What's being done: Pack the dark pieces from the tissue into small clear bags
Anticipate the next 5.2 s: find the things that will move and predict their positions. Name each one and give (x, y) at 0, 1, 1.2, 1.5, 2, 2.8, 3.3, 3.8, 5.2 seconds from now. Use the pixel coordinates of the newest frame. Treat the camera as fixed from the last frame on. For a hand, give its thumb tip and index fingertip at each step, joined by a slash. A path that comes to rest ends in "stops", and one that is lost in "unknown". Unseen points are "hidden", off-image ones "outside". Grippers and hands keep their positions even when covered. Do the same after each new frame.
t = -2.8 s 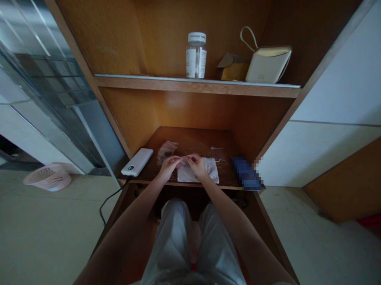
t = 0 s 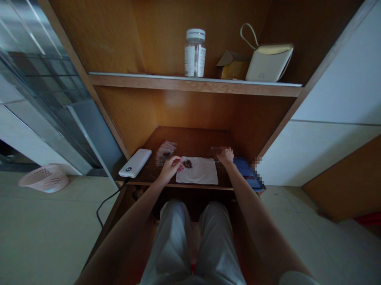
small clear plastic bag: hidden (169, 149) (169, 149) (168, 150) (176, 147) (182, 164) (180, 160) stops
right hand: (219, 153)/(220, 150) (213, 153)/(216, 148) (213, 153)/(215, 148) (214, 152)/(215, 148) (214, 152)/(214, 148) (187, 153)/(186, 157) (184, 157)/(185, 162) (186, 157)/(184, 155) (188, 159)/(187, 161)

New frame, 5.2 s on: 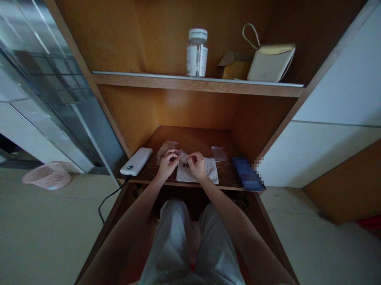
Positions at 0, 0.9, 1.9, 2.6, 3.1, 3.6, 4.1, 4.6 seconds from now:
left hand: (180, 159)/(181, 160) (175, 154)/(175, 150) (182, 160)/(182, 150) (183, 162)/(181, 153) (184, 162)/(184, 153) (181, 158)/(179, 150) stops
right hand: (189, 159)/(188, 160) (187, 153)/(186, 152) (184, 153)/(183, 154) (195, 148)/(190, 148) (196, 148)/(189, 149) (198, 149)/(192, 150) (198, 150)/(193, 151) (197, 150)/(194, 155)

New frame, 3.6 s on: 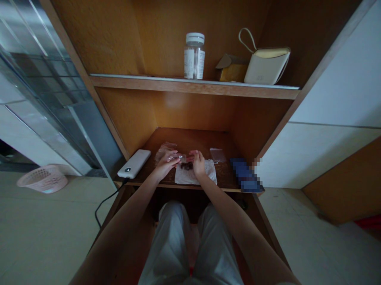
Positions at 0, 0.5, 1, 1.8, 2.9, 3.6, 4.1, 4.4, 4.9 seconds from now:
left hand: (180, 160)/(178, 152) (181, 162)/(179, 154) (181, 161)/(179, 154) (180, 161)/(178, 154) (175, 156)/(179, 158) stops
right hand: (197, 151)/(190, 151) (196, 151)/(192, 153) (196, 152)/(192, 157) (194, 154)/(190, 158) (197, 154)/(195, 153) (186, 158)/(184, 161) stops

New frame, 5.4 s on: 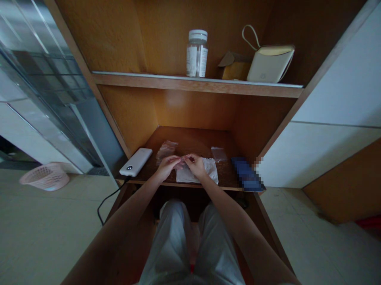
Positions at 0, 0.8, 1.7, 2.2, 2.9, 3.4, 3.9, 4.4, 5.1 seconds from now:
small clear plastic bag: (182, 163) (181, 163) (209, 145) (218, 151) stops
small clear plastic bag: hidden hidden hidden hidden hidden (167, 153) (167, 153) (167, 154) (174, 140)
right hand: (184, 158)/(183, 159) (184, 158)/(183, 159) (213, 142)/(212, 142) (217, 150)/(219, 146) (213, 155)/(214, 147) (212, 155)/(212, 148) (211, 154)/(213, 147) stops

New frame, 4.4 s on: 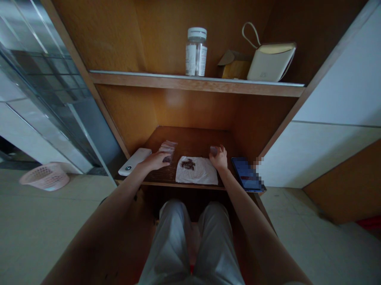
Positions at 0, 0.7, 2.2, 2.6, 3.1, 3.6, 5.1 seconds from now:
small clear plastic bag: (166, 154) (173, 140) (172, 164) (172, 164) (172, 165) (173, 164) (177, 154)
left hand: (170, 163)/(172, 158) (167, 134)/(170, 136) (174, 159)/(175, 158) (174, 159)/(175, 159) (175, 160)/(175, 161) (175, 161)/(174, 163) (169, 156)/(168, 156)
right hand: (212, 153)/(214, 147) (213, 152)/(215, 146) (178, 161)/(173, 158) (176, 161)/(174, 160) (175, 162)/(172, 159) (177, 161)/(177, 161) (185, 149)/(185, 150)

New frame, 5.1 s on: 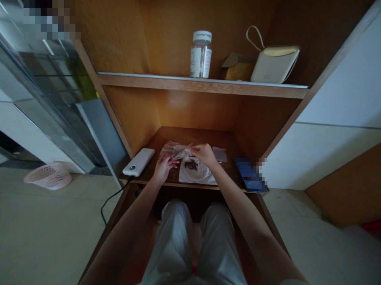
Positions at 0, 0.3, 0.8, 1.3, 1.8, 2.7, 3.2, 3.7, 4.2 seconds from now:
small clear plastic bag: (180, 154) (180, 155) (182, 156) (183, 161) (182, 162) (185, 152) (190, 156) (192, 159) (190, 164)
left hand: (172, 156)/(171, 156) (182, 162)/(182, 153) (181, 159)/(181, 148) (183, 163)/(183, 153) (185, 168)/(185, 158) (186, 159)/(185, 146) (184, 157)/(183, 159) (187, 159)/(186, 159) (190, 159)/(189, 161)
right hand: (188, 149)/(188, 150) (187, 150)/(188, 155) (188, 154)/(186, 156) (203, 149)/(202, 146) (199, 153)/(194, 150) (196, 151)/(197, 152) (198, 152)/(198, 153) (194, 159)/(194, 160) (191, 163)/(191, 166)

